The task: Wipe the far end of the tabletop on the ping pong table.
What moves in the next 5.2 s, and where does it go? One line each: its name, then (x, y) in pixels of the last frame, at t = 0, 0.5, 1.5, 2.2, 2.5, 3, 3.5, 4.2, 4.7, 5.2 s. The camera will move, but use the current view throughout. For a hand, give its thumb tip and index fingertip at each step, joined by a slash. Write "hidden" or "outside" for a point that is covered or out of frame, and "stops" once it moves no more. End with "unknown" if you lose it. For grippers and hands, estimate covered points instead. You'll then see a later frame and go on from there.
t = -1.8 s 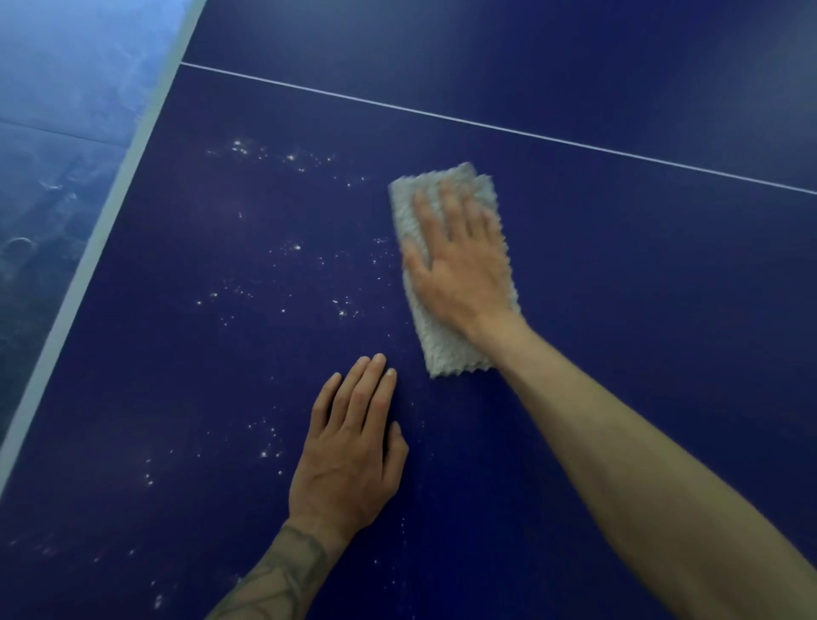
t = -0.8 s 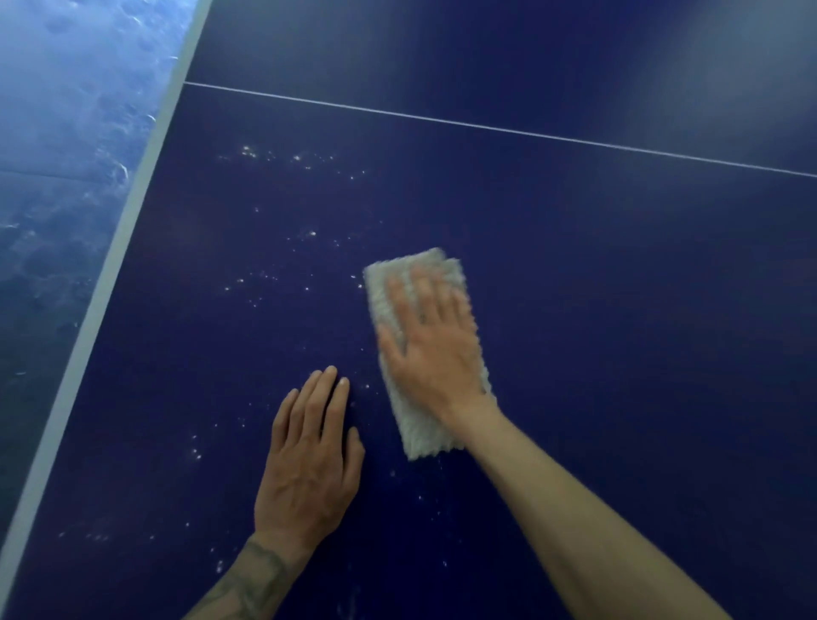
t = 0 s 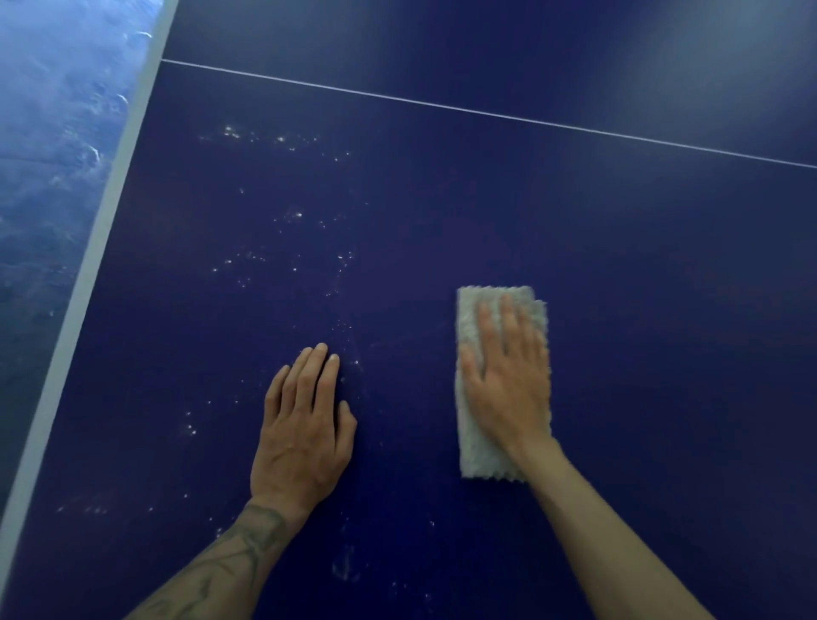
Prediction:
light gray cleaning cloth: (503, 382) (473, 388) (485, 491) (529, 528) (421, 572) (395, 599) (343, 611) (294, 552) (295, 484) (313, 389)
left hand: (337, 401)/(324, 359) (337, 401)/(324, 358) (341, 401)/(329, 360) (321, 541)/(313, 483) (316, 539)/(313, 483) (317, 544)/(312, 487) (237, 525)/(238, 471) (186, 459)/(186, 409) (185, 451)/(189, 404) (212, 332)/(203, 292)
right hand: (468, 345)/(488, 299) (437, 357)/(448, 306) (445, 459)/(454, 403) (497, 484)/(519, 432) (373, 543)/(379, 483) (359, 553)/(382, 495) (317, 556)/(361, 504) (261, 504)/(283, 445) (255, 450)/(266, 391) (273, 355)/(284, 303)

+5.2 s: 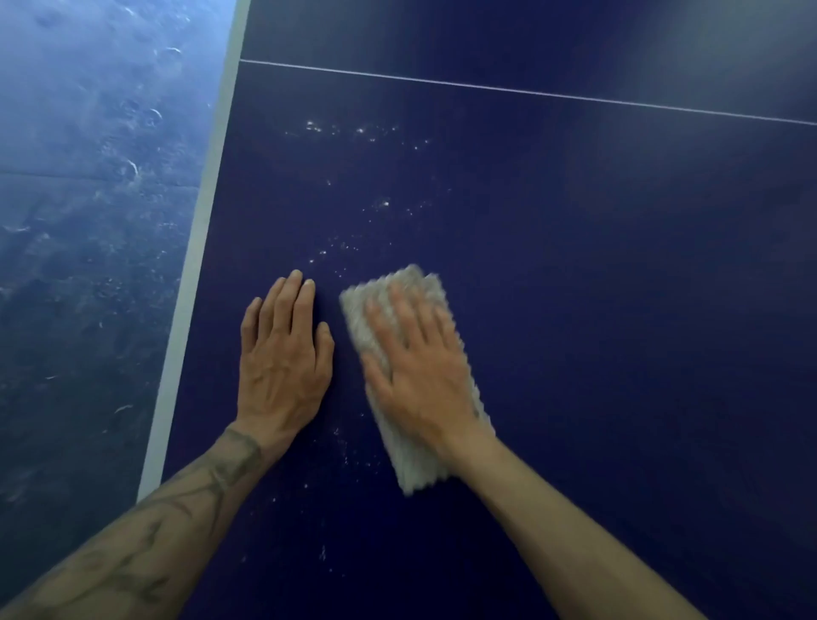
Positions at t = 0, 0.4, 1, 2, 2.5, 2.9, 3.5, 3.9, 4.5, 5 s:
light gray cleaning cloth: (416, 378) (466, 269) (430, 233) (460, 158) (451, 156) (379, 203) (390, 211) (369, 274) (382, 359) (360, 452)
left hand: (315, 325)/(301, 286) (320, 310)/(301, 270) (319, 312)/(303, 272) (320, 315)/(303, 276) (322, 317)/(304, 277) (321, 318)/(305, 277) (321, 315)/(305, 275) (311, 310)/(295, 273) (254, 390)/(240, 345) (253, 391)/(237, 347)
right hand: (375, 345)/(381, 293) (436, 231)/(459, 190) (392, 199)/(410, 156) (428, 120)/(453, 85) (416, 123)/(433, 83) (335, 187)/(331, 141) (346, 195)/(342, 148) (322, 260)/(317, 209) (335, 340)/(329, 287) (308, 429)/(302, 373)

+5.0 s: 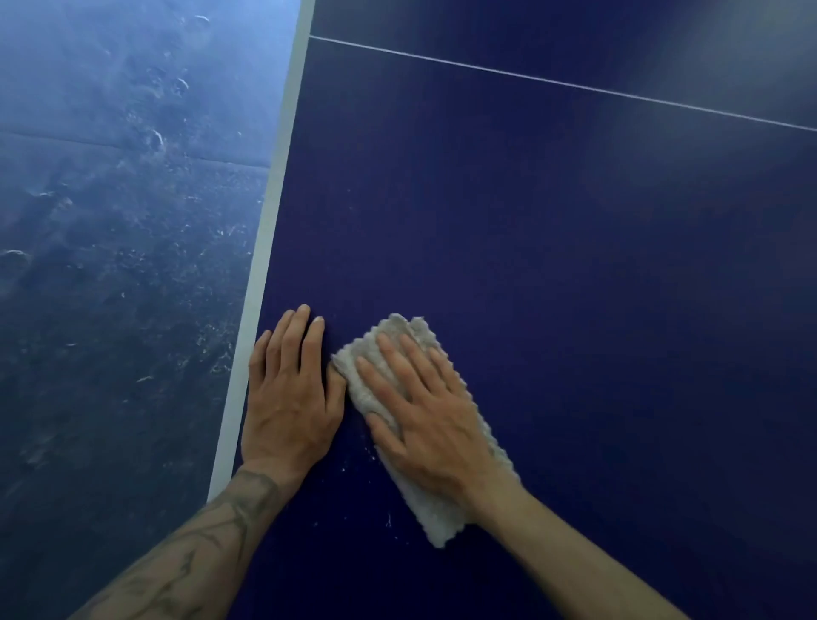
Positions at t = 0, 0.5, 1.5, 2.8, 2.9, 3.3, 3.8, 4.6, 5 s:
light gray cleaning cloth: (426, 427) (412, 479) (341, 571) (406, 188) (408, 152) (365, 143) (357, 182) (320, 305) (421, 259)
left hand: (325, 364)/(309, 321) (322, 366)/(313, 327) (287, 443)/(289, 395) (289, 260)/(276, 228) (290, 265)/(278, 230) (291, 266)/(279, 231) (292, 265)/(279, 234) (252, 388)/(247, 353) (258, 405)/(246, 365)
right hand: (375, 403)/(372, 349) (366, 446)/(375, 389) (305, 526)/(333, 466) (366, 156)/(379, 113) (371, 117)/(386, 76) (319, 130)/(301, 87) (308, 177)/(283, 136) (263, 290)/(251, 234) (380, 226)/(390, 176)

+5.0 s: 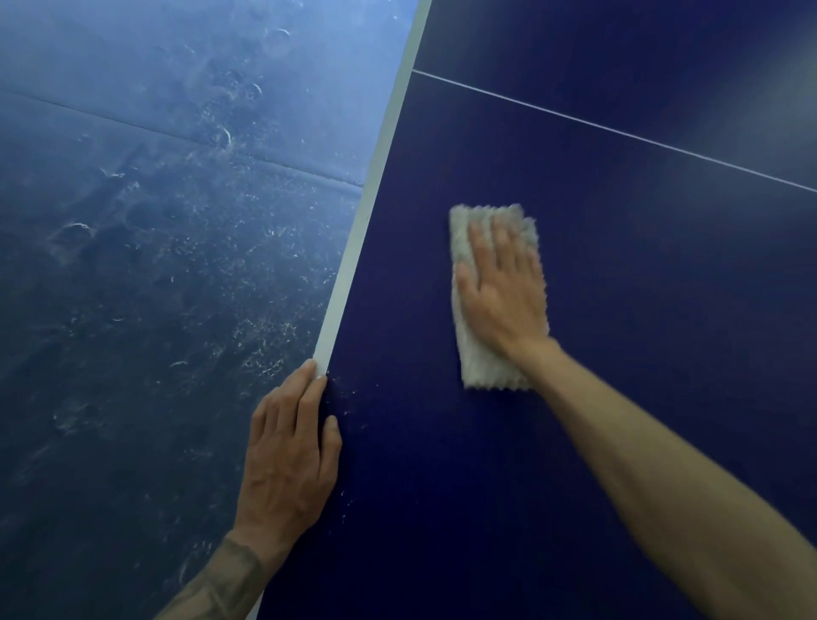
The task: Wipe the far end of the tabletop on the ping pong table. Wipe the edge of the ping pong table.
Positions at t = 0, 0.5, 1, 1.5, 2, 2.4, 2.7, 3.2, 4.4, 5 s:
light gray cleaning cloth: (499, 297) (435, 350) (402, 435) (395, 572) outside outside (263, 611) outside outside outside
left hand: (326, 419)/(318, 377) (324, 419)/(318, 378) (308, 445)/(306, 413) (280, 534)/(285, 483) (265, 580)/(270, 518) (235, 607)/(244, 555) (157, 609)/(170, 562) outside outside outside
right hand: (466, 260)/(480, 213) (388, 333)/(370, 285) (353, 412)/(341, 357) (355, 528)/(357, 466) (340, 598)/(357, 536) (323, 618)/(358, 563) (233, 593)/(258, 544) outside/(146, 589) outside outside

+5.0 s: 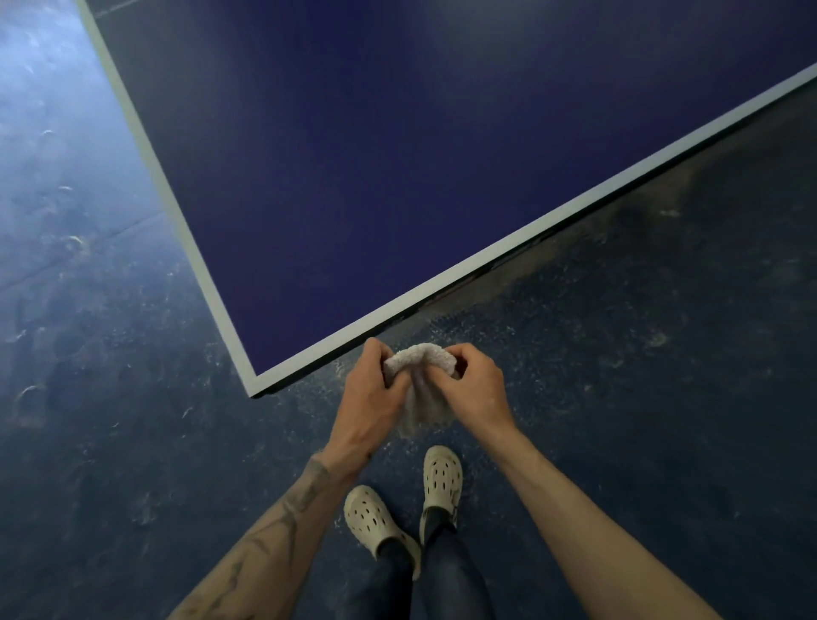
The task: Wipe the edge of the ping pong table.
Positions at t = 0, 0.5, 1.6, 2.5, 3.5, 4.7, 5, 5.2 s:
light gray cleaning cloth: (420, 381) (475, 345) (351, 417) (285, 387) (431, 309) (594, 217) (635, 196) (643, 192)
left hand: (405, 369)/(394, 370) (471, 316)/(462, 335) (365, 363)/(362, 365) (408, 278)/(419, 274) (439, 265)/(461, 242) (586, 191)/(603, 166) (606, 171)/(619, 153) (671, 130)/(682, 111)
right hand: (427, 364)/(435, 362) (460, 347)/(467, 343) (363, 417)/(371, 414) (299, 371)/(291, 376) (429, 298)/(436, 302) (593, 203)/(591, 211) (631, 189)/(634, 191) (636, 186)/(642, 185)

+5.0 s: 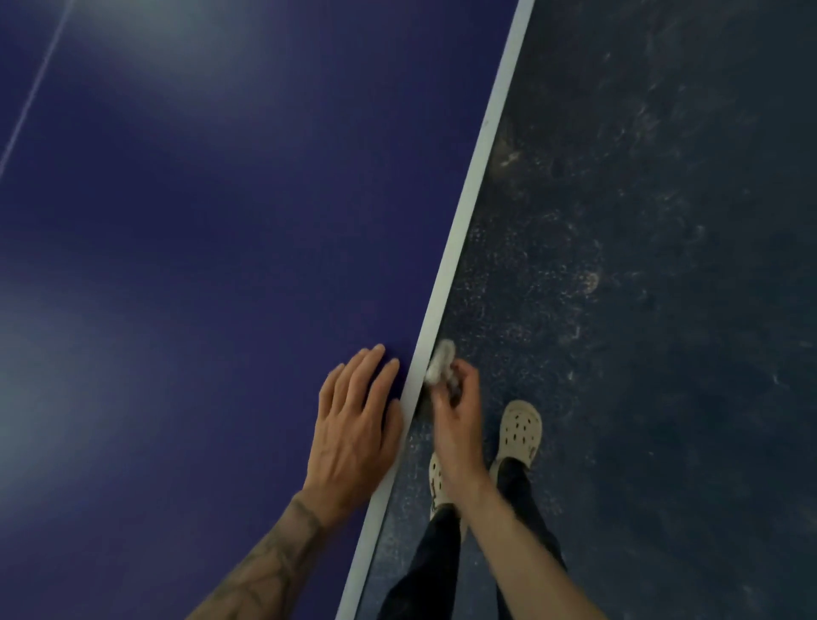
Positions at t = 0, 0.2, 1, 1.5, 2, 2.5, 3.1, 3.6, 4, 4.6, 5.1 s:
light gray cleaning cloth: (442, 369) (445, 358) (477, 241) (497, 172) (519, 93) (528, 58) (541, 28) outside outside outside outside
left hand: (390, 396)/(388, 357) (414, 301)/(409, 264) (453, 188)/(444, 149) (452, 191)/(444, 151) (460, 103)/(455, 83) outside outside outside outside outside outside
right hand: (431, 371)/(438, 359) (434, 361)/(439, 349) (470, 245)/(474, 234) (487, 170)/(492, 166) (508, 93)/(515, 85) (519, 64)/(525, 53) (531, 32)/(533, 25) outside outside outside outside

